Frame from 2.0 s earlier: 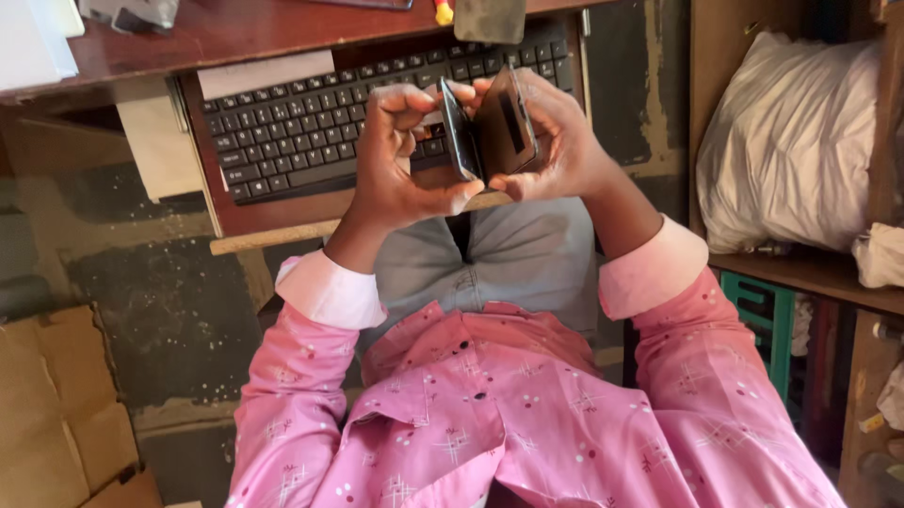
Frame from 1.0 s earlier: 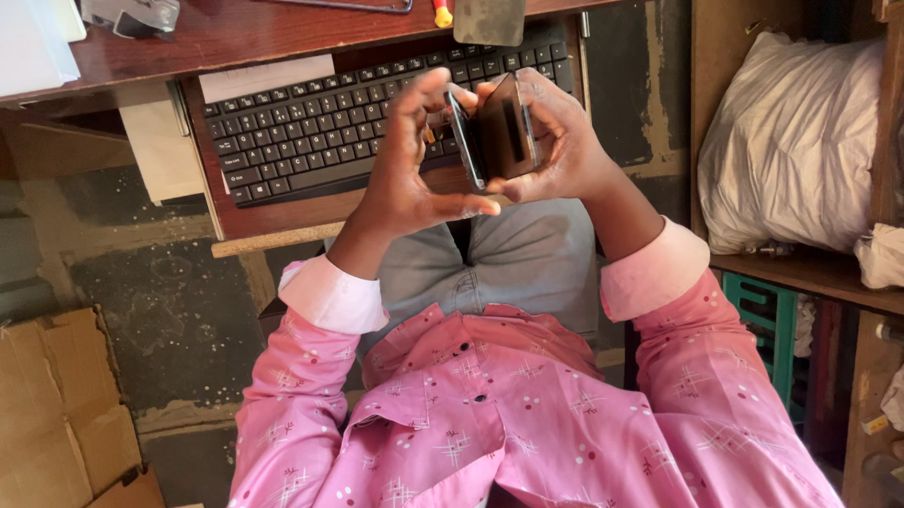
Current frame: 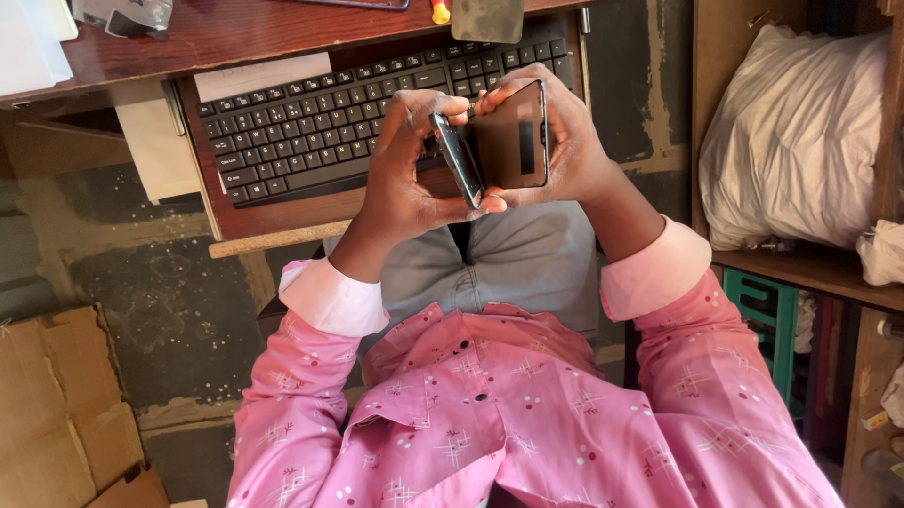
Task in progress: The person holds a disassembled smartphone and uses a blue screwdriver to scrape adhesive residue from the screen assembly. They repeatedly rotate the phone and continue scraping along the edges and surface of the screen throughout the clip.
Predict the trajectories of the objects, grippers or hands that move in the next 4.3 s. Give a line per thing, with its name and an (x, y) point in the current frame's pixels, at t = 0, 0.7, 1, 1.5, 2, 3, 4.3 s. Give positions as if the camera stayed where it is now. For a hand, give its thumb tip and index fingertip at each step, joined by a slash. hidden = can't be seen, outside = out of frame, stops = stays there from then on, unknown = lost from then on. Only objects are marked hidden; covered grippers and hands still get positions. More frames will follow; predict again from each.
grey smartphone chassis: (458, 161) (456, 165) (455, 168) (441, 169) (437, 168) (425, 149) (390, 147)
copper-backed phone screen panel: (511, 138) (517, 139) (518, 140) (518, 151) (522, 150) (545, 118) (580, 95)
left hand: (505, 206)/(464, 108) (509, 204)/(458, 109) (507, 204)/(457, 109) (489, 211)/(444, 114) (480, 210)/(433, 107) (462, 198)/(421, 86) (422, 203)/(357, 64)
right hand: (487, 202)/(494, 115) (495, 203)/(508, 94) (495, 204)/(509, 96) (490, 205)/(512, 99) (493, 202)/(511, 100) (531, 189)/(522, 71) (573, 155)/(577, 40)

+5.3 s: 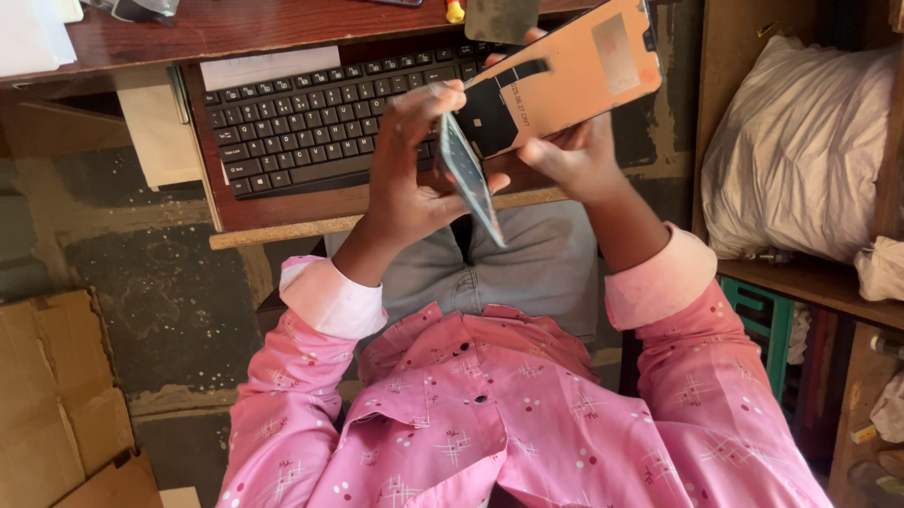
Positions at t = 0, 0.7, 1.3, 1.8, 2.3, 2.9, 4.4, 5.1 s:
grey smartphone chassis: (470, 176) (437, 188) (431, 194) (433, 194) (329, 166) (317, 160) (391, 130) (372, 106)
copper-backed phone screen panel: (559, 79) (570, 68) (588, 67) (588, 65) (690, 30) (669, 24) (567, 39) (682, 8)
left hand: (505, 183)/(449, 98) (508, 189)/(442, 111) (511, 199)/(432, 124) (515, 198)/(427, 122) (440, 161)/(321, 101) (421, 190)/(308, 77) (330, 194)/(457, 100) (286, 145)/(457, 106)
right hand: (522, 148)/(541, 35) (524, 101)/(534, 75) (539, 96)/(542, 84) (542, 94)/(541, 86) (650, 30)/(646, 24) (639, 29)/(634, 17) (602, 47)/(588, 14) (682, 30)/outside

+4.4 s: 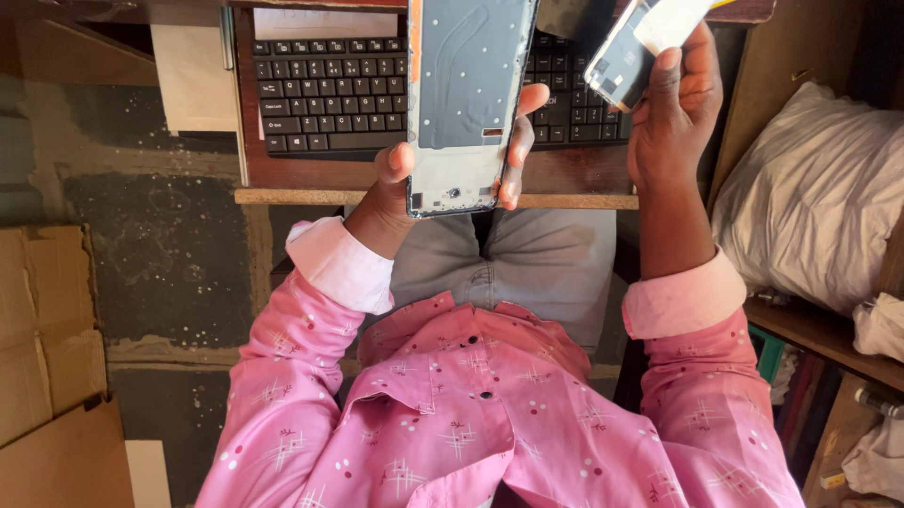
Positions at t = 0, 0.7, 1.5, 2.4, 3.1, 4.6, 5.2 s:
grey smartphone chassis: (466, 96) (450, 68) (449, 65) (418, 118) (412, 153) (500, 160) (515, 203)
copper-backed phone screen panel: (647, 40) (756, 32) (623, 29) outside outside stops
blue electric screwdriver: hidden hidden outside outside outside (684, 199) (585, 228)
left hand: (397, 149)/(533, 79) (358, 91)/(530, 85) (363, 84)/(523, 74) (345, 147)/(497, 91) (345, 187)/(490, 122) (445, 170)/(539, 121) (444, 203)/(554, 174)
right hand: (674, 56)/(661, 22) (744, 56)/outside (621, 64)/(649, 26) (626, 10)/outside outside (666, 182)/(621, 143) (557, 218)/(565, 183)

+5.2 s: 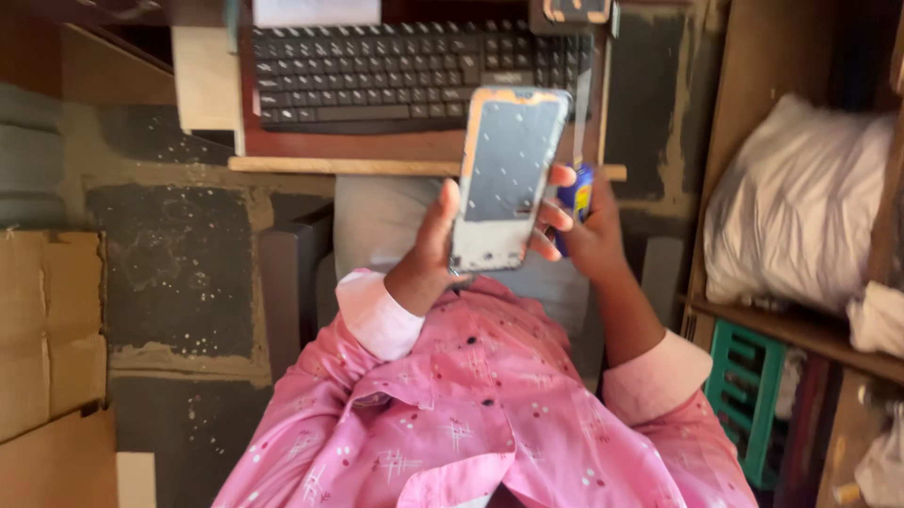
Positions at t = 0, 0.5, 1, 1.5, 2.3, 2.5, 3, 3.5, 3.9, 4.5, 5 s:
grey smartphone chassis: (506, 179) (458, 215) (471, 196) (517, 169) (513, 197) (502, 206) (506, 210) (414, 45) outside (446, 143) (446, 144)
blue electric screwdriver: (573, 205) (582, 217) (591, 229) (615, 228) (589, 251) (575, 262) (564, 258) (573, 258) (570, 239) (571, 213) (551, 194)
left hand: (439, 178)/(541, 154) (408, 214)/(512, 148) (418, 176)/(515, 140) (443, 156)/(530, 130) (455, 171)/(540, 156) (449, 177)/(534, 157) (459, 191)/(531, 147) (353, 16)/outside outside (440, 143)/(446, 83) (450, 158)/(426, 97)
right hand: (549, 212)/(555, 178) (529, 223)/(529, 176) (605, 216)/(599, 194) (629, 251)/(603, 197) (597, 251)/(585, 221) (581, 269)/(579, 235) (569, 266)/(573, 231) (597, 242)/(573, 218) (592, 220)/(568, 201) (596, 204)/(577, 183) (591, 189)/(568, 164)

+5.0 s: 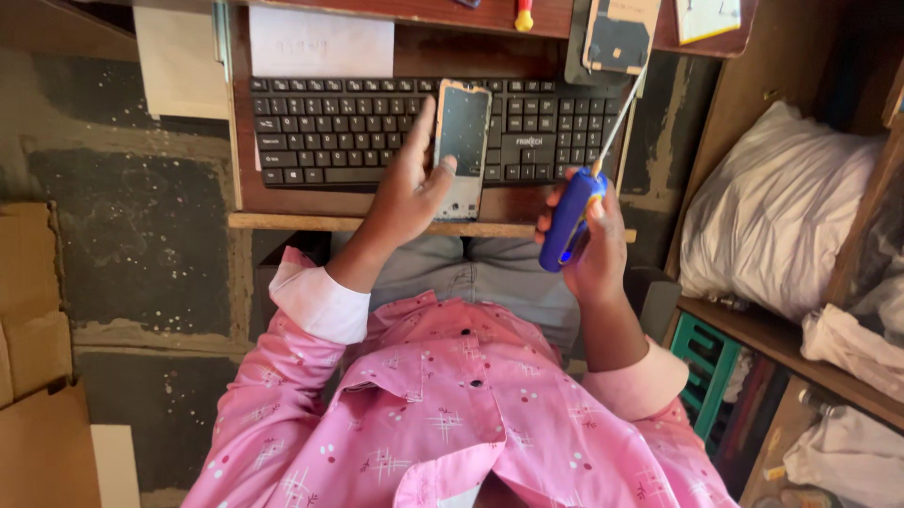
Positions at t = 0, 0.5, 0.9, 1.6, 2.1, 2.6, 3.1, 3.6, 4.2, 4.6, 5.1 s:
grey smartphone chassis: (460, 148) (455, 114) stops
blue electric screwdriver: (571, 219) (516, 181) (474, 162) (487, 175) (488, 184) (488, 186) (494, 189) stops
left hand: (456, 154)/(435, 86) (517, 162)/(532, 142) (476, 141)/(488, 119) (490, 164)/(496, 136) (488, 173)/(498, 141) (491, 177)/(500, 145) (495, 184)/(499, 149) stops
right hand: (598, 201)/(575, 170) (547, 163)/(533, 114) (490, 197)/(477, 160) (495, 201)/(478, 179) (494, 210)/(478, 191) (494, 213)/(480, 188) (498, 215)/(482, 187) (501, 216)/(484, 185) (498, 219)/(484, 190) stops

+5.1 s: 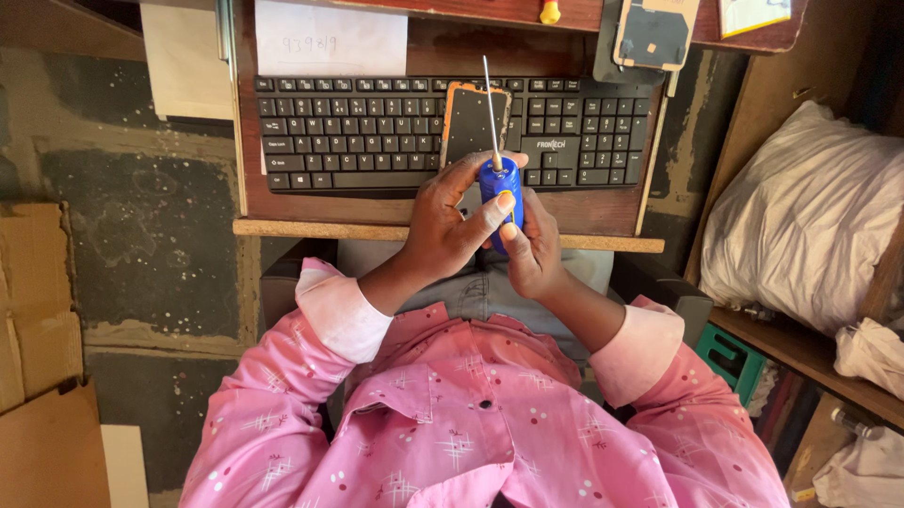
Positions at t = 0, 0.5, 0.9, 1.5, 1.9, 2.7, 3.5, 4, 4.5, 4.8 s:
grey smartphone chassis: (472, 140) (472, 140) (471, 149) (462, 160) (422, 149) (430, 174) stops
blue electric screwdriver: (501, 202) (523, 208) (528, 199) (526, 199) (537, 195) (520, 187) stops
left hand: (506, 198)/(513, 160) (523, 214)/(517, 151) (473, 139)/(424, 75) (459, 131)/(437, 101) (389, 104)/(415, 60) (366, 118)/(446, 86) (368, 121)/(458, 90) (363, 122)/(448, 86) stops
right hand: (508, 227)/(491, 197) (534, 220)/(518, 186) (536, 183)/(522, 160) (543, 176)/(510, 150) (557, 175)/(530, 148) (508, 192)/(524, 153) stops

